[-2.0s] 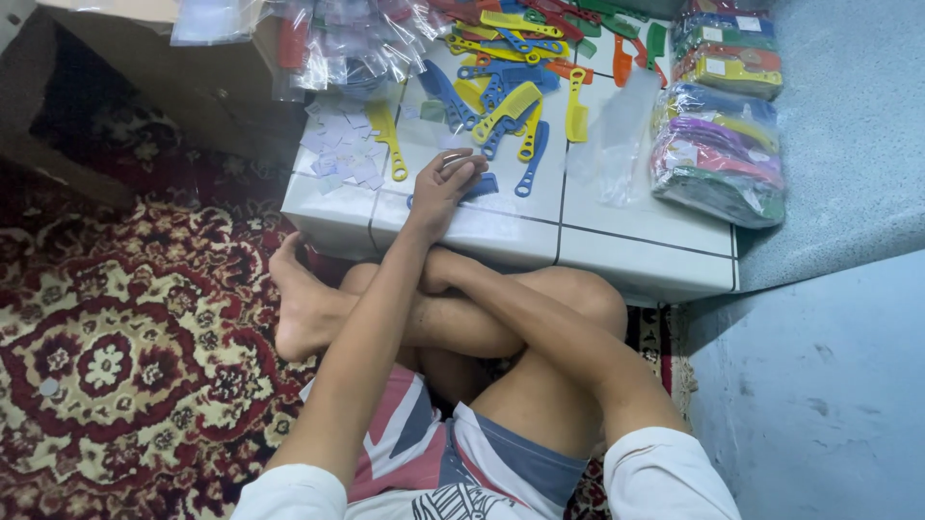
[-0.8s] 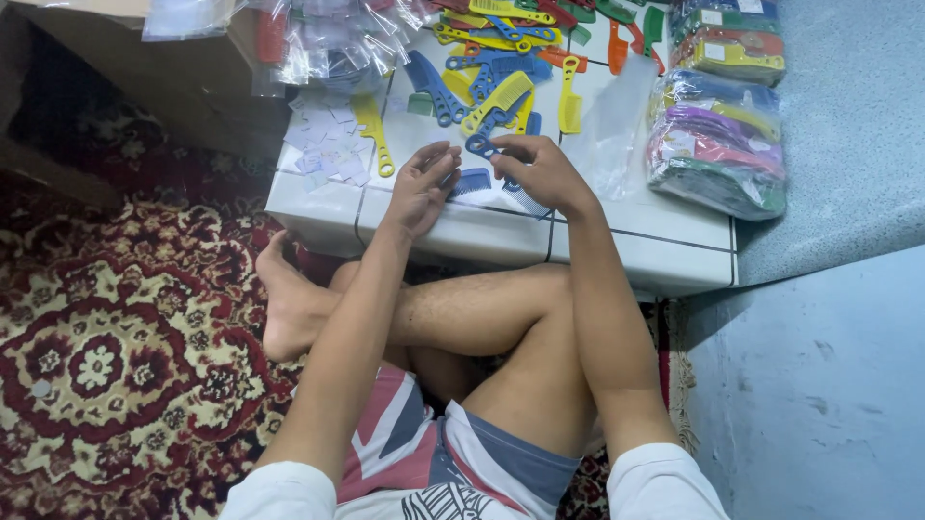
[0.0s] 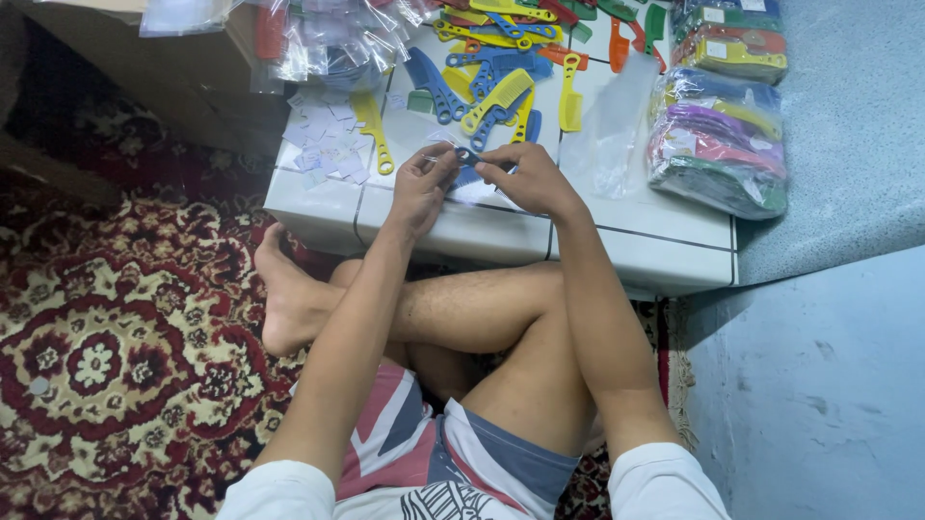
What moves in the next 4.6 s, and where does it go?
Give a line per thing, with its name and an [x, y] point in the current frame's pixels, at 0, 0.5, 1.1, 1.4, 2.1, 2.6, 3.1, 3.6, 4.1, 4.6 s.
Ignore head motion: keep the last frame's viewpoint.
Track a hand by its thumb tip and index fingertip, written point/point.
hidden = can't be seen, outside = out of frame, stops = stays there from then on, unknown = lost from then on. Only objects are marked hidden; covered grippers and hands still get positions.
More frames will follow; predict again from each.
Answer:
blue plastic comb: [500, 169] [486, 160] [471, 155] [488, 149] [483, 119] [489, 121] [498, 119] [498, 119] [494, 120] [493, 126]
clear plastic sleeve: [425, 142] [422, 138] [432, 123] [463, 96] [486, 96] [495, 104] [504, 106] stops
left hand: [452, 153]/[450, 144] [449, 148]/[443, 138] [479, 166]/[469, 154] [493, 187]/[478, 157] [491, 185]/[472, 146] [481, 172]/[471, 148] [475, 163]/[471, 146] [467, 158]/[465, 145] [468, 162]/[465, 146] [461, 161]/[456, 137]
right hand: [481, 166]/[471, 156] [492, 179]/[490, 161] [477, 159]/[478, 142] [488, 142]/[491, 133] [486, 150]/[494, 136] [485, 151]/[496, 136] [490, 139]/[499, 129] [486, 143]/[496, 135] [485, 144]/[496, 134] [472, 157]/[482, 146]

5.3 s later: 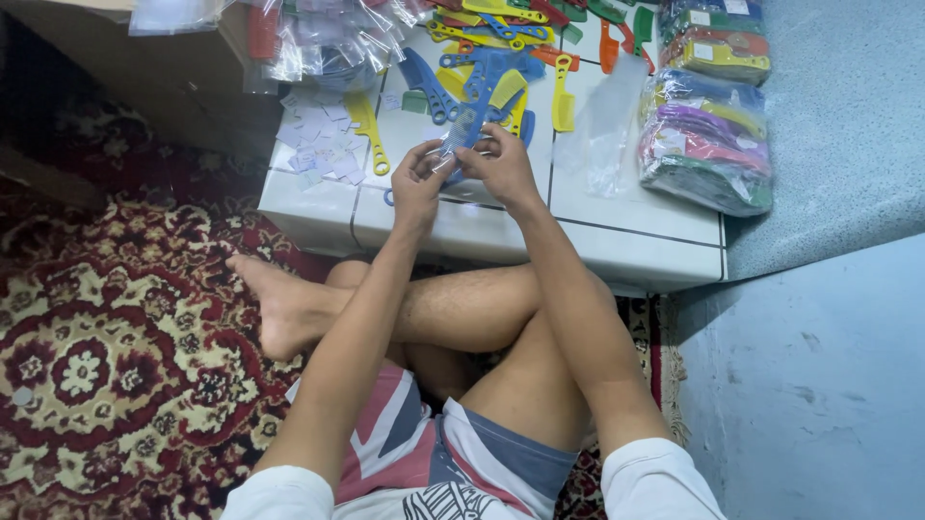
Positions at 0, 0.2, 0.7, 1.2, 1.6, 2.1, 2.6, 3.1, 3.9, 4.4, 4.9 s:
blue plastic comb: [474, 116] [474, 112] [478, 94] outside outside hidden hidden hidden hidden hidden hidden
blue plastic comb: [525, 134] [525, 134] [525, 134] [525, 134] [525, 134] [525, 134] [525, 134] [525, 134] [523, 150] [528, 134] [530, 105]
clear plastic sleeve: [474, 111] [474, 108] [478, 91] outside outside hidden hidden hidden hidden hidden hidden
clear plastic sleeve: hidden hidden hidden hidden hidden [610, 103] [618, 95] [483, 105] [431, 151] [425, 143] [428, 144]
left hand: [455, 158]/[441, 139] [453, 159]/[441, 137] [463, 163]/[453, 143] [458, 169]/[465, 160] [454, 172]/[460, 163] [460, 174]/[465, 163] [463, 171]/[466, 162] [472, 172]/[470, 162] [464, 171]/[437, 147] [468, 167]/[444, 144] [460, 159]/[446, 142]
right hand: [451, 149]/[467, 131] [452, 148]/[475, 123] [473, 140]/[493, 118] [444, 31]/outside outside [588, 149]/[600, 128] [596, 116]/[597, 111] [464, 123]/[463, 112] [514, 165]/[524, 121] [526, 145]/[541, 113] [519, 115]/[517, 111]

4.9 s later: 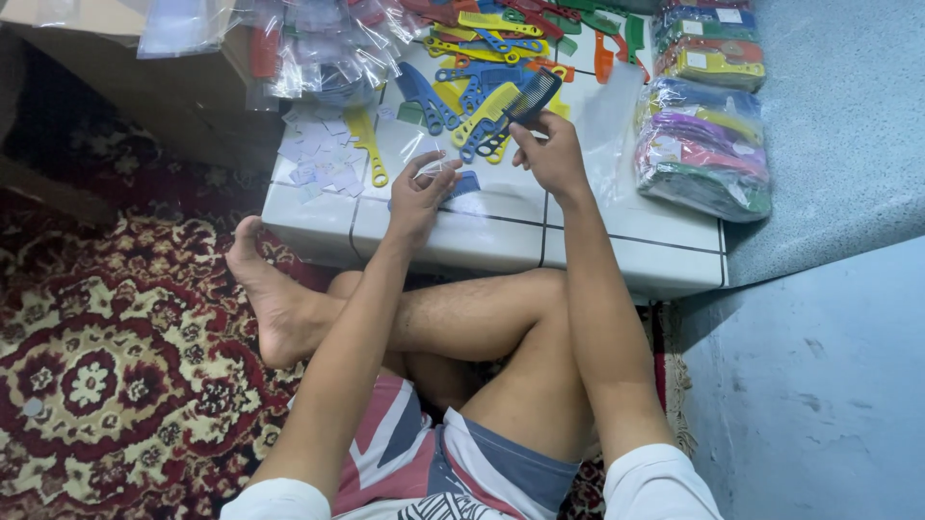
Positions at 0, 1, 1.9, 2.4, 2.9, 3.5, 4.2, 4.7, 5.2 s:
blue plastic comb: [519, 114] [506, 155] [492, 183] [484, 186] [473, 162] [460, 141] [480, 128] [479, 137] [480, 137]
clear plastic sleeve: [425, 155] [422, 153] [419, 150] [423, 147] [436, 120] [456, 115] [485, 108] stops
left hand: [456, 168]/[443, 152] [452, 170]/[440, 151] [449, 161]/[434, 150] [463, 172]/[449, 150] [479, 189]/[459, 158] [473, 186]/[457, 162] [470, 183]/[456, 159] [465, 176]/[453, 153] [463, 178]/[454, 152]
right hand: [513, 124]/[511, 120] [490, 149]/[504, 100] [482, 186]/[471, 162] [464, 186]/[461, 156] [464, 153]/[466, 141] [462, 158]/[469, 151] [473, 154]/[480, 145] [466, 166]/[473, 162] [464, 163]/[471, 164]

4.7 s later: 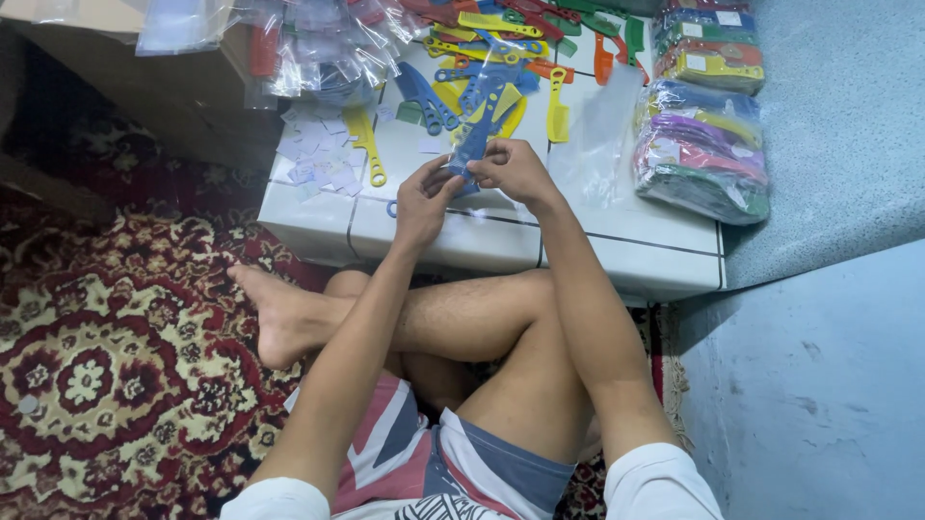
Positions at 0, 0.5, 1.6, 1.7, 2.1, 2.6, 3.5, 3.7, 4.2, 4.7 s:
blue plastic comb: [477, 137] [478, 137] [475, 124] [472, 119] [459, 111] outside hidden hidden hidden hidden
clear plastic sleeve: [486, 113] [490, 112] [477, 119] [472, 118] [456, 117] outside hidden hidden hidden hidden
clear plastic sleeve: hidden hidden hidden hidden hidden hidden [608, 114] [612, 108] [609, 103] [480, 108]
left hand: [463, 176]/[451, 153] [461, 178]/[453, 152] [452, 169]/[449, 156] [448, 167]/[445, 157] [456, 168]/[452, 159] [457, 179]/[459, 173] [455, 180]/[457, 171] [456, 180]/[459, 171] [456, 180]/[456, 171] [476, 182]/[473, 170]
right hand: [464, 166]/[471, 162] [462, 163]/[469, 164] [447, 172]/[454, 165] [447, 173]/[455, 154] [462, 142]/[473, 115] outside [572, 154]/[600, 115] [582, 152]/[602, 119] [573, 132]/[583, 110] [477, 130]/[481, 119]

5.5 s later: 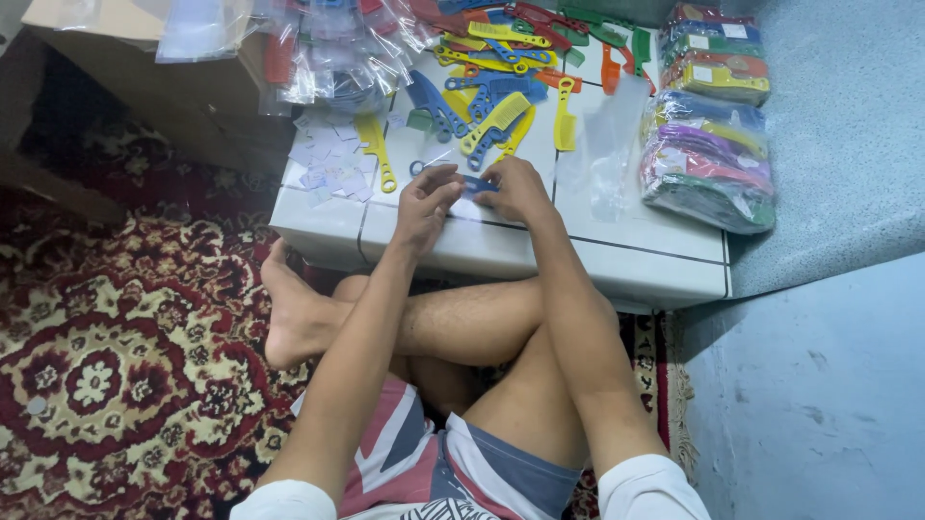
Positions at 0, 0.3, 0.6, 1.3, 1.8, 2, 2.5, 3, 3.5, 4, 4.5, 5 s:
blue plastic comb: [462, 181] [492, 151] [516, 172] [504, 174] [503, 170] [485, 171] [462, 174] [479, 142] [480, 145] [481, 144] [500, 148] [494, 141]
clear plastic sleeve: [437, 150] [437, 158] [428, 158] [421, 159] [425, 160] [424, 161] [423, 153] [473, 113] [478, 108] [484, 122] [507, 130] [498, 128]
left hand: [461, 185]/[454, 167] [455, 178]/[451, 170] [458, 183]/[441, 162] [454, 176]/[442, 163] [455, 172]/[446, 163] [463, 175]/[451, 163] [480, 189]/[464, 174] [484, 194]/[472, 180] [483, 205]/[468, 165] [483, 202]/[471, 168] [481, 201]/[472, 172] [475, 185]/[465, 165]
right hand: [480, 199]/[480, 181] [512, 173]/[509, 158] [522, 172]/[518, 165] [527, 178]/[523, 167] [527, 180]/[520, 165] [506, 188]/[505, 167] [479, 195]/[475, 173] [476, 178]/[485, 166] [482, 174]/[488, 159] [482, 175]/[488, 164] [487, 150]/[498, 147] [466, 163]/[480, 151]

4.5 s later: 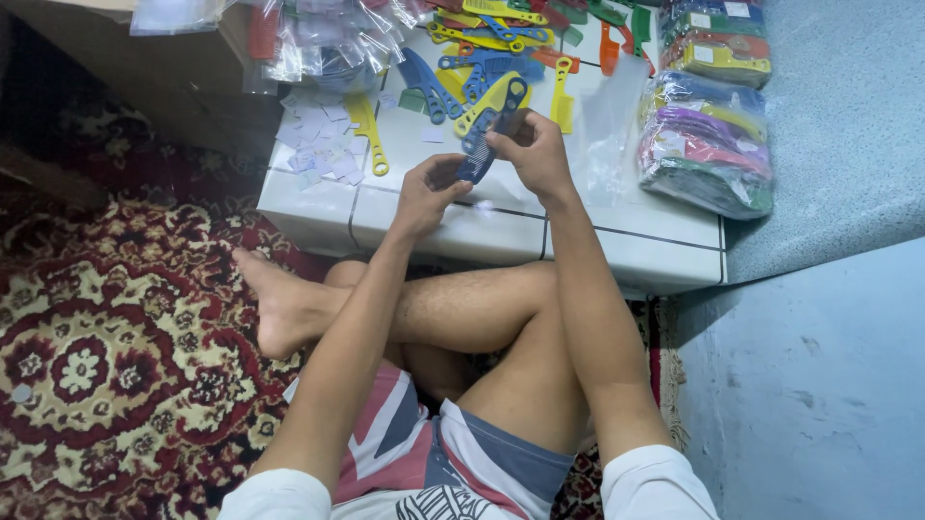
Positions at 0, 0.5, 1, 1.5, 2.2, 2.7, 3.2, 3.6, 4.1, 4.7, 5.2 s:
blue plastic comb: [494, 131] [489, 124] [485, 126] [482, 123] [481, 123] [464, 120] [474, 114] [471, 113] [466, 112] [507, 80] outside
clear plastic sleeve: [502, 113] [493, 111] [494, 110] [494, 101] [490, 108] [465, 113] [474, 113] [471, 111] [466, 112] [507, 80] outside
left hand: [475, 187]/[466, 157] [469, 170]/[459, 149] [459, 168]/[453, 150] [463, 165]/[453, 147] [456, 165]/[449, 148] [447, 160]/[436, 134] [447, 158]/[424, 132] [442, 158]/[435, 140] [449, 161]/[437, 144] [457, 162]/[453, 147] [457, 176]/[464, 169]
right hand: [481, 134]/[493, 130] [460, 147]/[474, 135] [460, 148]/[476, 133] [457, 149]/[472, 133] [472, 135]/[480, 125] [451, 158]/[463, 136] [452, 152]/[462, 143] [449, 159]/[458, 143] [449, 159]/[456, 145] [478, 124]/[502, 98] outside

